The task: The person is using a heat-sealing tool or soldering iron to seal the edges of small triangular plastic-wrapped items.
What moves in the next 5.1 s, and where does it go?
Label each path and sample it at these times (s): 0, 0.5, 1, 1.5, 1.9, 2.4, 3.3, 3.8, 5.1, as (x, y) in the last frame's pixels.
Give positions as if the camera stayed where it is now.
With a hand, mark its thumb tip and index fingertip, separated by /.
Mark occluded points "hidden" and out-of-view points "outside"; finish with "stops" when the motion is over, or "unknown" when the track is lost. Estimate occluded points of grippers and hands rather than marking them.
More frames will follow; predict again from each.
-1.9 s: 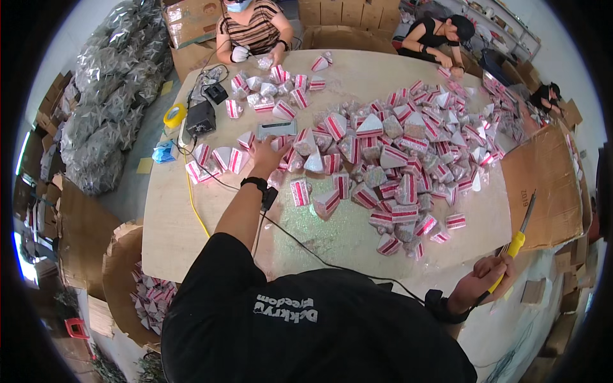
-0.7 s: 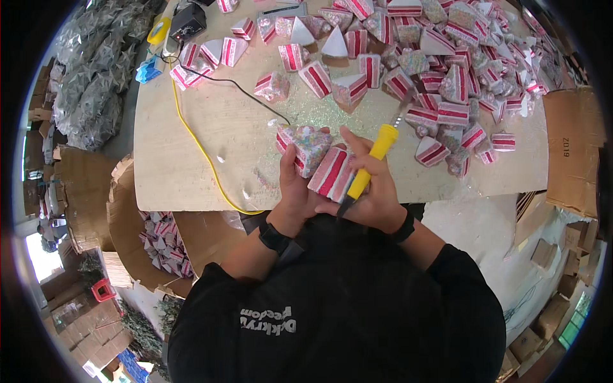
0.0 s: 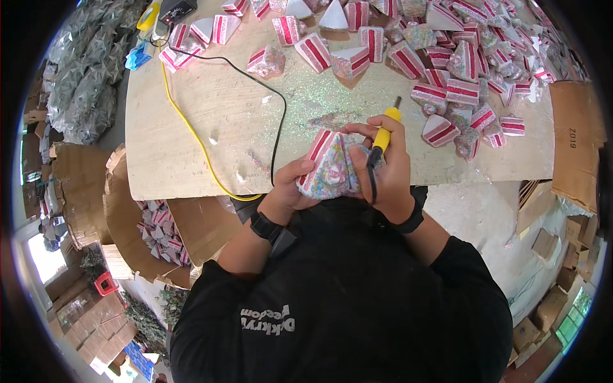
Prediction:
yellow-handled soldering iron: (386, 130) (399, 127) (392, 128) (395, 136) (389, 136) (401, 157) (344, 210) (337, 204) (343, 198)
pair of glittery cake-slice ornaments: (337, 166) (306, 136) (323, 142) (314, 148) (317, 169) (318, 142) (318, 132) stops
left hand: (310, 160)/(345, 136) (287, 142)/(302, 113) (278, 145)/(270, 123) (274, 142)/(299, 107) (277, 174)/(322, 128) (277, 137)/(318, 113) (279, 121)/(323, 106) stops
right hand: (352, 151)/(371, 120) (338, 171)/(376, 139) (341, 172)/(373, 143) (340, 178)/(370, 152) (350, 188)/(372, 166) (402, 220)/(399, 158) (339, 240)/(339, 225) (336, 226)/(333, 206) (339, 217)/(340, 199)

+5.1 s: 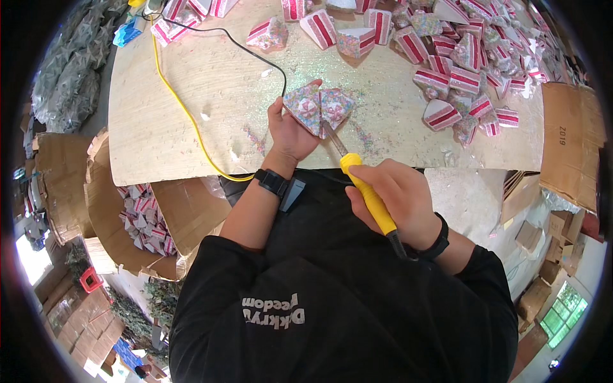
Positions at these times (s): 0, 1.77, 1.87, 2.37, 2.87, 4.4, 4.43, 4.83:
yellow-handled soldering iron: (357, 173) (361, 164) (361, 164) (365, 163) (369, 161) (372, 164) (372, 163) (378, 161)
left hand: (278, 94)/(323, 81) (285, 96)/(326, 82) (286, 96)/(326, 82) (288, 99)/(328, 85) (289, 100)/(327, 87) (286, 98)/(325, 88) (287, 99)/(326, 89) (281, 94)/(325, 88)
right hand: (351, 194)/(356, 173) (358, 181)/(364, 159) (358, 182)/(364, 159) (366, 178)/(371, 159) (370, 173)/(373, 156) (369, 182)/(376, 165) stops

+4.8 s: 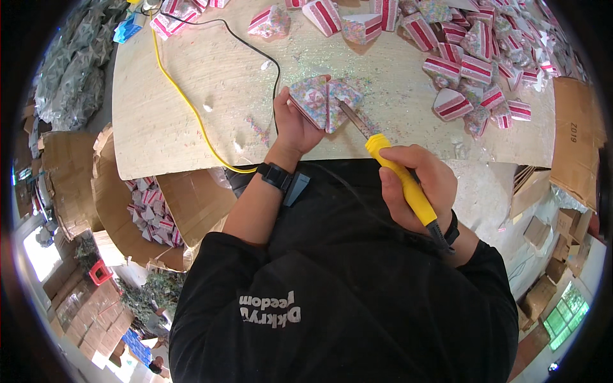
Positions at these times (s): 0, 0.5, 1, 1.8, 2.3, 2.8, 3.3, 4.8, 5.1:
right hand: (377, 173)/(386, 156) (389, 165)/(397, 160) (388, 165)/(396, 161) (387, 161)/(395, 155) stops

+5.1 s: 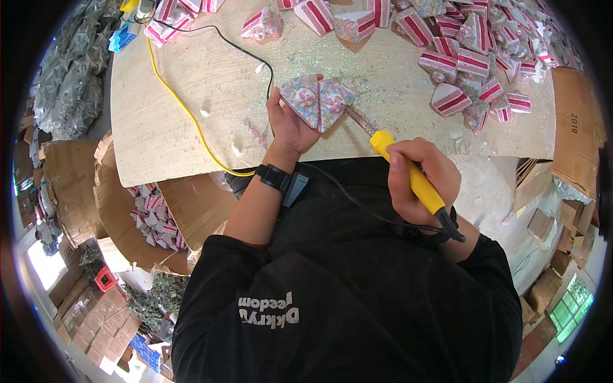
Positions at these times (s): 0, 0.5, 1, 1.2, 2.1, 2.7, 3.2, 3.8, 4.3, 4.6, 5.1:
yellow-handled soldering iron: (388, 149) (395, 142) (398, 138) (393, 136) (368, 97) (363, 120) (389, 121) (422, 131) (419, 127) (416, 127) (435, 138)
left hand: (274, 84)/(324, 76) (272, 85)/(321, 75) (274, 84)/(324, 75) (271, 87)/(320, 76) (181, 205)/(178, 215) (206, 204)/(203, 202) (190, 214)/(191, 217) (192, 207)/(191, 211) (184, 215)/(183, 207) (178, 225)/(178, 209) (165, 239)/(167, 211)
right hand: (389, 157)/(395, 153) (393, 155)/(401, 146) (395, 154)/(403, 142) (391, 157)/(398, 146) (388, 116)/(384, 83) (371, 139)/(359, 114) (387, 142)/(382, 126) (411, 149)/(417, 130) (410, 146)/(413, 126) (407, 146)/(411, 127) (416, 157)/(428, 138)

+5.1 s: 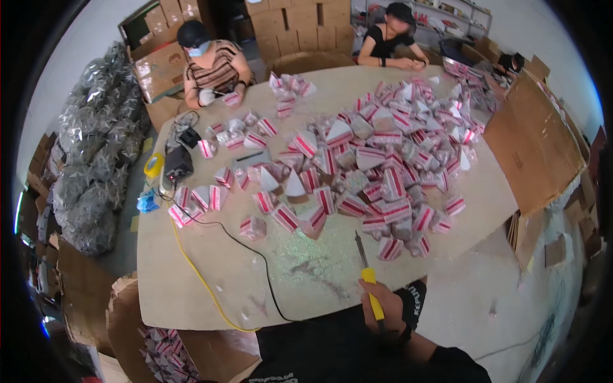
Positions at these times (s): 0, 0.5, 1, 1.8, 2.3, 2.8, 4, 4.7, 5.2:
yellow-handled soldering iron: (371, 282) (374, 283) (373, 283) (379, 291) (369, 294) (389, 288) (388, 286) (391, 277) (382, 275)
pair of glittery cake-slice ornaments: (299, 220) (299, 220) (299, 220) (299, 220) (299, 220) (299, 220) (296, 225) (293, 250) (331, 290)
left hand: (184, 371)/(185, 353) (176, 371)/(179, 346) outside/(174, 368) outside/(162, 366) unknown
right hand: (363, 299)/(364, 285) (368, 299)/(368, 285) (366, 300)/(367, 284) (368, 307)/(372, 291) (358, 310)/(362, 296) (372, 303)/(378, 291) (371, 303)/(371, 285) (375, 293)/(380, 282) (335, 310)/(366, 281)

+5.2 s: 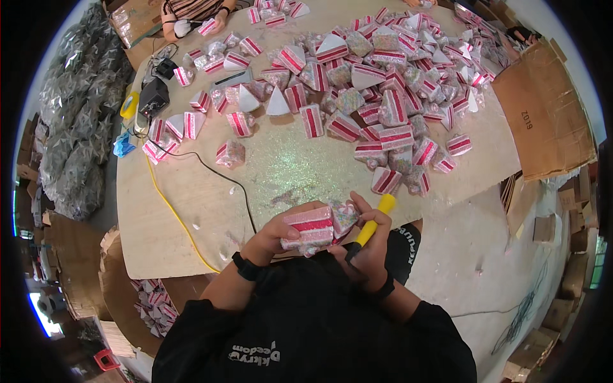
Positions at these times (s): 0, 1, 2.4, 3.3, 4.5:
yellow-handled soldering iron: (380, 212) (365, 216) (407, 234) (385, 277) (381, 270)
pair of glittery cake-slice ornaments: (319, 226) (310, 231) (329, 219) (307, 193) (311, 199)
left hand: (292, 236)/(331, 212) (291, 220)/(305, 213) (291, 191)/(345, 192) (277, 201)/(310, 160) (287, 206)/(317, 168)
right hand: (323, 250)/(361, 217) (313, 261)/(341, 228) (337, 264)/(380, 245) (378, 294)/(394, 274) (378, 287)/(388, 267)

